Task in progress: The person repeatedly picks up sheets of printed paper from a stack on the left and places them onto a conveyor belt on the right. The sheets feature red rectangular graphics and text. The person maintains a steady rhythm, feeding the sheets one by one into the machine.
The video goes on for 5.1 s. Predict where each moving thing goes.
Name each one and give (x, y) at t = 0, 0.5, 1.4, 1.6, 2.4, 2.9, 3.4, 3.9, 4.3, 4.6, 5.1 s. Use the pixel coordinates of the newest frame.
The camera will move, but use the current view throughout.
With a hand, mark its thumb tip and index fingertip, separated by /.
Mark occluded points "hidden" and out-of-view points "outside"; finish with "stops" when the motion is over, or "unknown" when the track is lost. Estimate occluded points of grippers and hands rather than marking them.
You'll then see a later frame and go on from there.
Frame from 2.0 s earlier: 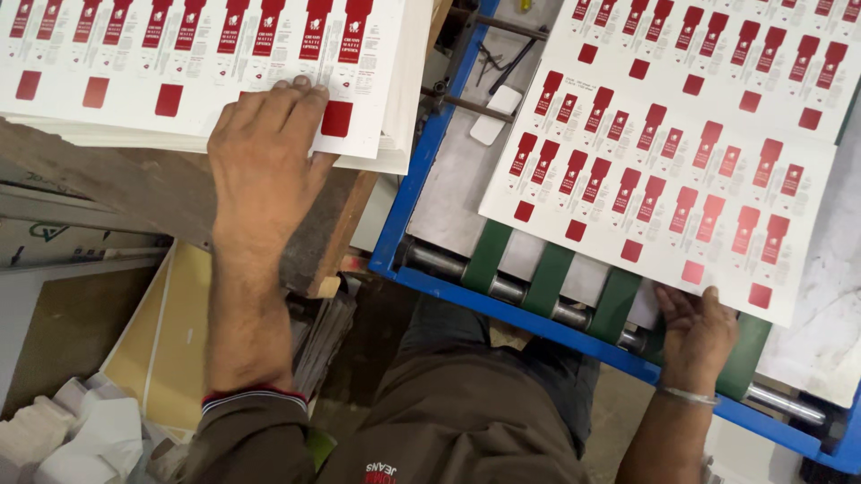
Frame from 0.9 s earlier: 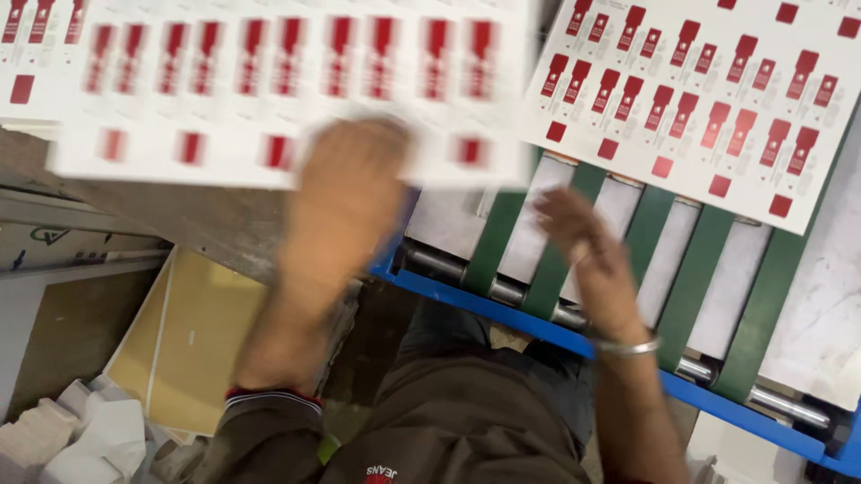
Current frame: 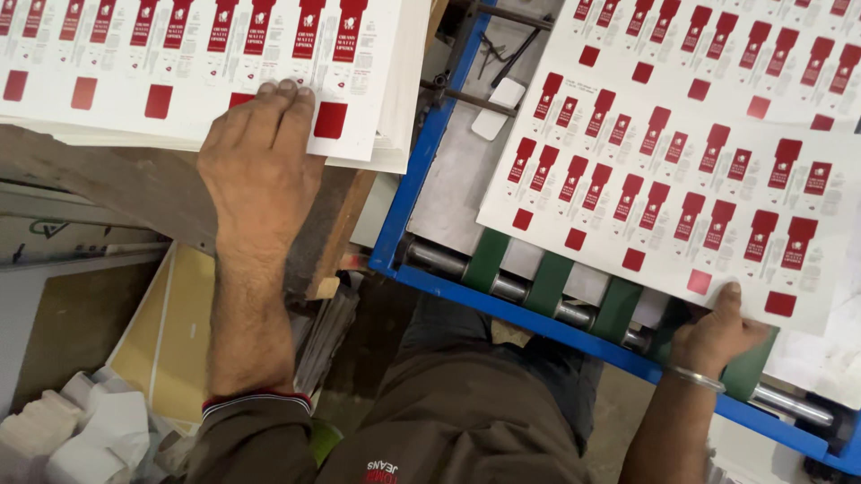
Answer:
white sheet with red print: (662, 202) (665, 159) (699, 30) (699, 30) (699, 30) (699, 30) hidden hidden hidden hidden hidden
white sheet with red print: (175, 34) (166, 42) (659, 129) (677, 192) (664, 183) (709, 28) stops
white sheet with red print: hidden hidden (154, 37) (156, 38) (166, 45) (331, 92) (593, 131) (656, 181) (665, 196) (663, 166) (751, 31)
white sheet with red print: hidden hidden hidden hidden hidden (20, 84) (20, 84) (20, 84) (20, 84) (161, 38) (195, 34)
left hand: (313, 133)/(299, 101) (299, 156)/(298, 109) (345, 135)/(299, 69) (318, 142)/(300, 88) (320, 158)/(299, 106) (436, 232)/(454, 183) outside/(608, 428) (538, 461)/(583, 439) (351, 166)/(293, 87) (306, 131)/(292, 93) (312, 126)/(323, 92)
right hand: (730, 285)/(754, 270) (715, 265)/(705, 258) (740, 248)/(766, 225) (756, 299)/(776, 311) (738, 292)/(732, 279) (589, 290)/(583, 245) (714, 260)/(748, 228) (762, 295)/(789, 294) (736, 294)/(770, 289) (741, 262)/(767, 240) (658, 257)/(651, 238)

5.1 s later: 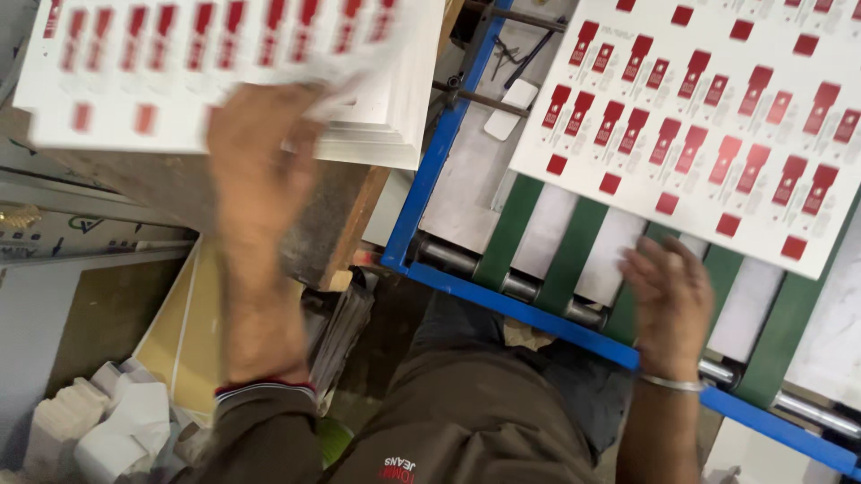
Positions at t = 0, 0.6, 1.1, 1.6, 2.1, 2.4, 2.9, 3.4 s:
white sheet with red print: (215, 34) (657, 136) (668, 218) (666, 232) (771, 346) stops
white sheet with red print: hidden (192, 39) (194, 48) (158, 57) (140, 62) (139, 74) (146, 74) (160, 64)
left hand: (326, 124)/(337, 91) (383, 172)/(341, 97) (317, 128)/(305, 99) (307, 138)/(291, 106) (290, 156)/(273, 126) (291, 167)/(276, 134) (293, 167)/(275, 136) (297, 169)/(281, 132)
right hand: (673, 258)/(666, 240) (753, 243)/(786, 231) (763, 317)/(786, 311) (764, 298)/(754, 277) (710, 371)/(699, 354) (695, 374)/(683, 356) (680, 367)/(668, 350) (658, 353)/(648, 335)

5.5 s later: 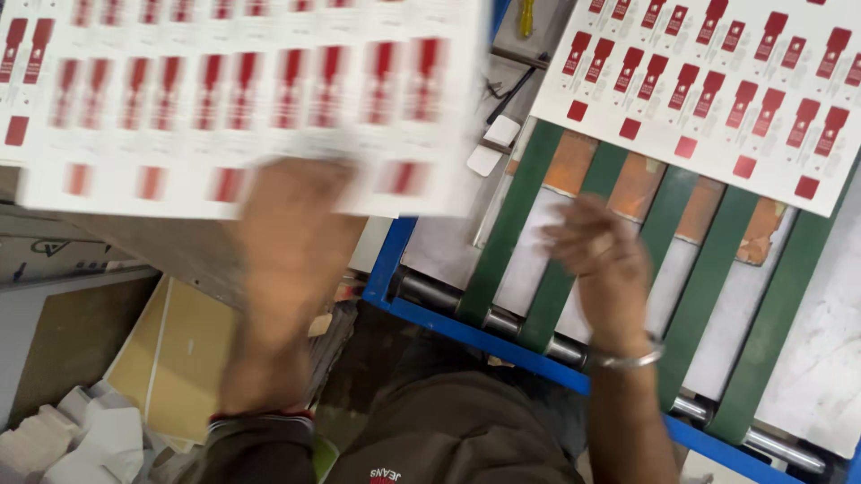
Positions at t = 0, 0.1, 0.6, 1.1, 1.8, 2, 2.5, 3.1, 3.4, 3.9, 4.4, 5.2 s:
white sheet with red print: (249, 74) (350, 101) (684, 163) (676, 164) (708, 47) (708, 47) (708, 47) (708, 47) (708, 47) hidden hidden hidden
white sheet with red print: (16, 67) (16, 67) (165, 69) (178, 90) (336, 129) (419, 140) (676, 197) (663, 176) (703, 54) stops
white sheet with red print: hidden hidden hidden hidden (72, 80) (72, 80) (170, 78) (175, 81) (169, 86) (409, 166) (659, 217) (682, 64)
white sheet with red print: hidden hidden hidden hidden hidden hidden hidden hidden hidden (124, 65) (171, 62) (176, 69)
left hand: (360, 212)/(366, 169) (458, 252)/(471, 212) (313, 194)/(284, 137) (287, 203)/(290, 162) (447, 267)/(457, 211) (447, 278)/(429, 208) (295, 193)/(294, 153) (296, 191)/(296, 156) (245, 188)/(253, 150) (508, 359)/(512, 310) (311, 175)/(290, 128) (265, 170)/(272, 137)
right hand: (590, 256)/(582, 216) (544, 261)/(539, 210) (757, 256)/(771, 242) (759, 256)/(768, 236) (535, 276)/(531, 227) (586, 226)/(588, 208) (745, 303)/(760, 296) (745, 280)/(740, 267) (684, 285)/(685, 274) (576, 262)/(582, 235) (738, 311)/(758, 305) (680, 288)/(672, 278)

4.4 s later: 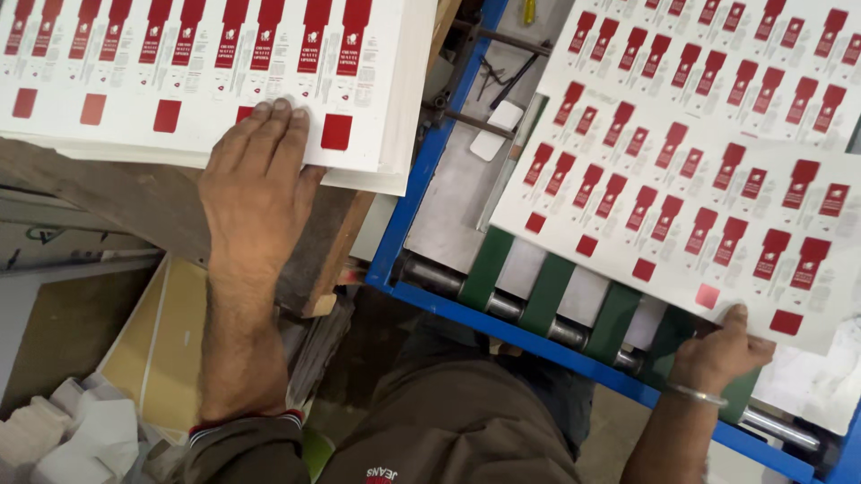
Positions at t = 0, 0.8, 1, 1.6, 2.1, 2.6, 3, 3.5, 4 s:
white sheet with red print: (675, 208) (723, 48) (723, 48) (723, 48) (723, 48) (723, 48) (723, 48) hidden hidden
white sheet with red print: (182, 40) (189, 47) (265, 68) (625, 152) (652, 222) (659, 186) (663, 159) stops
white sheet with red print: hidden hidden (27, 40) (27, 40) (188, 48) (191, 40) (261, 73) (620, 161) (655, 230)
white sheet with red print: hidden hidden hidden hidden hidden hidden (9, 50) (9, 50) (191, 47)
left hand: (320, 162)/(301, 113) (275, 155)/(283, 121) (366, 211)/(375, 176) (379, 215)/(350, 148) (315, 150)/(311, 124) (312, 167)/(312, 126) (357, 209)/(367, 159) (400, 200)/(365, 130) (315, 143)/(317, 113)
right hand: (740, 306)/(759, 300) (684, 282)/(675, 272) (605, 273)/(594, 243) (711, 265)/(729, 248) (736, 331)/(749, 332) (735, 300)/(723, 287) (610, 277)/(603, 247) (702, 269)/(733, 240) (725, 330)/(739, 322)

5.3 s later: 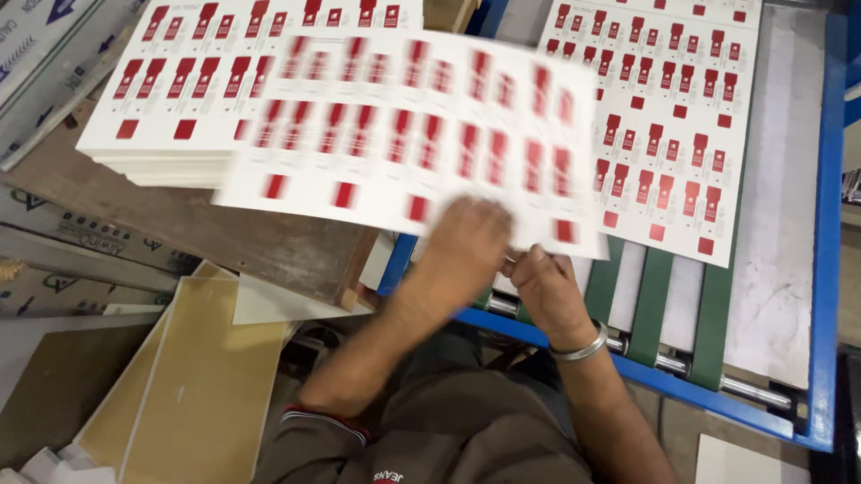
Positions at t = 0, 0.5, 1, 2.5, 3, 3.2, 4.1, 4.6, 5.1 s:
white sheet with red print: (417, 128) (638, 193) (608, 199) outside outside outside hidden hidden hidden
white sheet with red print: (215, 67) (273, 52) (300, 64) (323, 46) (498, 46) (582, 120) (610, 161) (625, 80) (625, 80)
white sheet with red print: hidden hidden hidden hidden (332, 26) (332, 26) (294, 68) (422, 118) (623, 191)
left hand: (493, 243)/(501, 211) (364, 158)/(343, 110) (339, 153)/(344, 125) (342, 170)/(344, 136) (493, 189)/(492, 160) (418, 182)/(391, 130) (354, 163)/(357, 134) (490, 221)/(495, 191) (364, 142)/(347, 109)
right hand: (537, 245)/(528, 214) (681, 273)/(701, 276) (655, 283)/(664, 275) (529, 194)/(523, 188) (545, 187)/(540, 184) (638, 206)/(646, 198) (662, 229)/(661, 222) (530, 220)/(525, 197) (680, 268)/(695, 267)

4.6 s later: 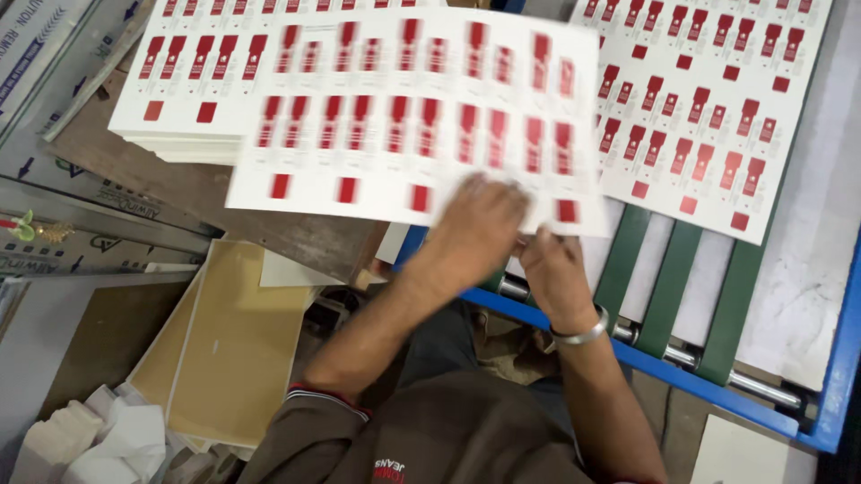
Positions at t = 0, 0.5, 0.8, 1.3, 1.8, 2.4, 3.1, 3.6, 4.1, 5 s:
white sheet with red print: (420, 118) (666, 199) (641, 211) (643, 186) (668, 66) (668, 66) (668, 66) (668, 66) (668, 66) hidden
white sheet with red print: (209, 54) (209, 54) (270, 55) (264, 61) (262, 67) (314, 89) (665, 190) (648, 168) (652, 147) (652, 147)
white sheet with red print: hidden hidden hidden hidden hidden (116, 111) (116, 111) (267, 74) (267, 71) (636, 159)
left hand: (504, 227)/(512, 194) (371, 130)/(353, 92) (371, 128)/(356, 97) (362, 134)/(352, 111) (359, 135)/(349, 118) (415, 166)/(417, 151) (357, 136)/(338, 106) (360, 140)/(352, 122) (354, 145)/(348, 126) (385, 144)/(356, 94)
right hand: (551, 228)/(549, 200) (727, 284)/(746, 285) (713, 284)/(732, 282) (714, 249)/(723, 234) (702, 278)/(691, 271) (565, 289)/(557, 262) (726, 267)/(744, 264) (713, 238)/(733, 221) (704, 239)/(700, 235) (698, 245)/(710, 230)

